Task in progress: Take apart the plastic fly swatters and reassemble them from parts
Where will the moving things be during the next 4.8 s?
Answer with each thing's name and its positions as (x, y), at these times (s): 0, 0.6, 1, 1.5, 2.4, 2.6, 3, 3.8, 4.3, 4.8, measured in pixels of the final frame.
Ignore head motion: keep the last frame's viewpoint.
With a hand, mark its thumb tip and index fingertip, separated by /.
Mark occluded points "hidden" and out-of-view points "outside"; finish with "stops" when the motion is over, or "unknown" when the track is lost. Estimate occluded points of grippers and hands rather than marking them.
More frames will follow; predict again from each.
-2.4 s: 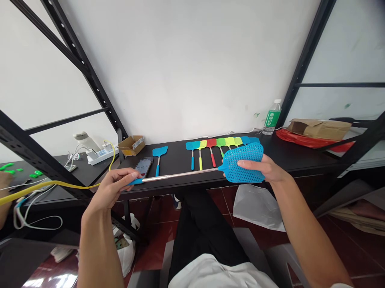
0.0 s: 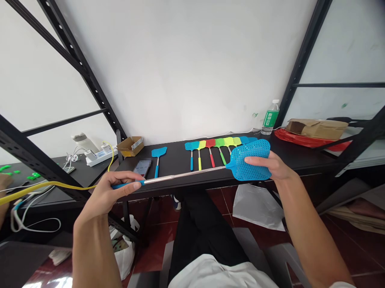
blue telescopic fly swatter: (194, 173) (204, 178) (206, 173) (211, 167) (206, 168) (205, 167) (211, 166) (215, 153) (210, 151) (177, 151)
left hand: (140, 184)/(140, 182) (174, 184)/(175, 184) (178, 180)/(180, 181) (169, 178)/(172, 189) (179, 176)/(180, 177) (180, 177)/(181, 175) (186, 177)/(186, 175) (195, 172)/(196, 167) (189, 168)/(191, 165) (175, 166)/(176, 158)
right hand: (246, 160)/(239, 157) (235, 170)/(230, 170) (233, 167)/(224, 165) (233, 162)/(228, 160) (228, 162)/(226, 163) (227, 161)/(225, 161) (230, 158)/(229, 157) (234, 144)/(240, 135) (227, 149)/(239, 133) (216, 158)/(219, 139)

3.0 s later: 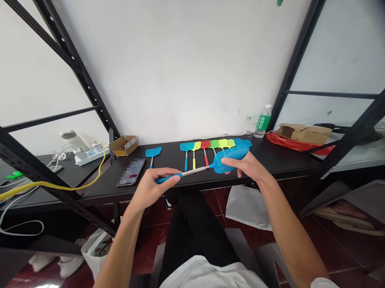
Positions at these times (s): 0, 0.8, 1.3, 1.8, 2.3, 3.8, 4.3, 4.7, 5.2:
blue telescopic fly swatter: (205, 168) (210, 155) (204, 153) (171, 152) (177, 161) (179, 156) stops
left hand: (179, 178)/(180, 176) (188, 174)/(190, 169) (183, 169)/(185, 166) (169, 167)/(170, 159) (182, 176)/(182, 166) (166, 175)/(161, 168) (162, 177)/(163, 176) (159, 176)/(157, 170) (152, 174)/(154, 164)
right hand: (222, 160)/(222, 159) (227, 147)/(233, 138) (220, 151)/(232, 135) (210, 160)/(213, 141) (207, 162)/(208, 146) (201, 175)/(196, 175) stops

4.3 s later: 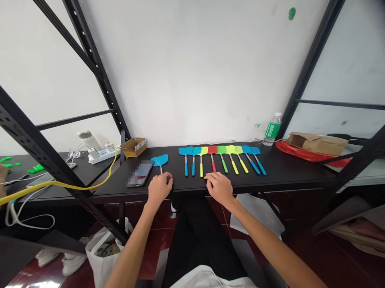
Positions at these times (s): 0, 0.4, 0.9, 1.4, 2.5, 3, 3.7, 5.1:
blue telescopic fly swatter: (161, 170) (162, 171) (164, 164) (199, 163) (217, 171) (212, 178) (213, 177) (218, 173)
left hand: (170, 180)/(171, 179) (168, 178)/(166, 172) (161, 176)/(163, 166) (189, 175)/(191, 171) (202, 181)/(203, 183) (206, 182)/(206, 192) (208, 182)/(207, 195) (212, 184)/(205, 196)
right hand: (210, 180)/(204, 180) (210, 180)/(204, 180) (209, 180)/(204, 180) (204, 175)/(199, 172) (213, 166)/(202, 176) (212, 167)/(202, 179) (212, 168)/(204, 180) (221, 161)/(213, 173)

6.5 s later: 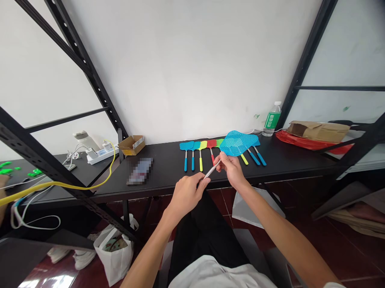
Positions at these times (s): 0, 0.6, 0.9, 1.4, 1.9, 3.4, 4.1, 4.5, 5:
blue telescopic fly swatter: (217, 164) (216, 164) (216, 165) (216, 165) (217, 164) (223, 160) (226, 159) (219, 156) (227, 158)
left hand: (208, 178)/(203, 188) (207, 179)/(203, 188) (207, 179)/(203, 189) (207, 179)/(203, 188) (207, 179)/(203, 189) (208, 180)/(201, 190) (206, 181)/(201, 192) (199, 178)/(195, 186) (202, 181)/(199, 181)
right hand: (222, 153)/(215, 163) (222, 151)/(216, 163) (222, 151)/(216, 162) (222, 151)/(216, 162) (224, 150)/(218, 160) (231, 145)/(225, 156) (236, 143)/(230, 154) (228, 147)/(219, 153) (216, 154)/(216, 170)

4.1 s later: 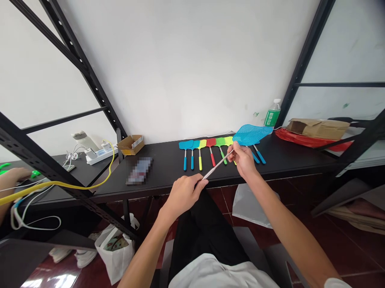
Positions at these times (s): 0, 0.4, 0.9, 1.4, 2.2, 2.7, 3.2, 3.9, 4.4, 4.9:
blue telescopic fly swatter: (225, 158) (218, 155) (226, 157) (223, 159) (203, 153) (208, 152) (217, 151) (218, 154) (217, 160) (218, 159)
left hand: (206, 180)/(200, 191) (198, 177)/(195, 185) (202, 180)/(199, 180) (192, 175)/(190, 174) (167, 166)/(167, 167) (173, 166)/(172, 166) (186, 171)/(183, 168) (187, 171)/(187, 171) (187, 173)/(188, 178) (189, 177)/(187, 176)
right hand: (235, 141)/(230, 152) (227, 145)/(218, 152) (215, 152)/(215, 169) (222, 147)/(227, 168) (254, 132)/(244, 132) (239, 146)/(236, 151) (229, 145)/(224, 151) (226, 147)/(225, 149) (227, 153)/(226, 155) (227, 152)/(226, 154)

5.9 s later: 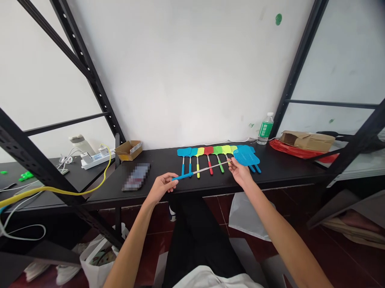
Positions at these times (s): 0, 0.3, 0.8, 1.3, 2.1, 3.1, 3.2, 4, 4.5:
left hand: (179, 180)/(178, 178) (175, 177)/(174, 174) (172, 173)/(172, 176) (169, 170)/(168, 184) (173, 173)/(171, 183) (174, 173)/(174, 178) (175, 173)/(173, 176) (171, 172)/(169, 186) (183, 183)/(182, 179)

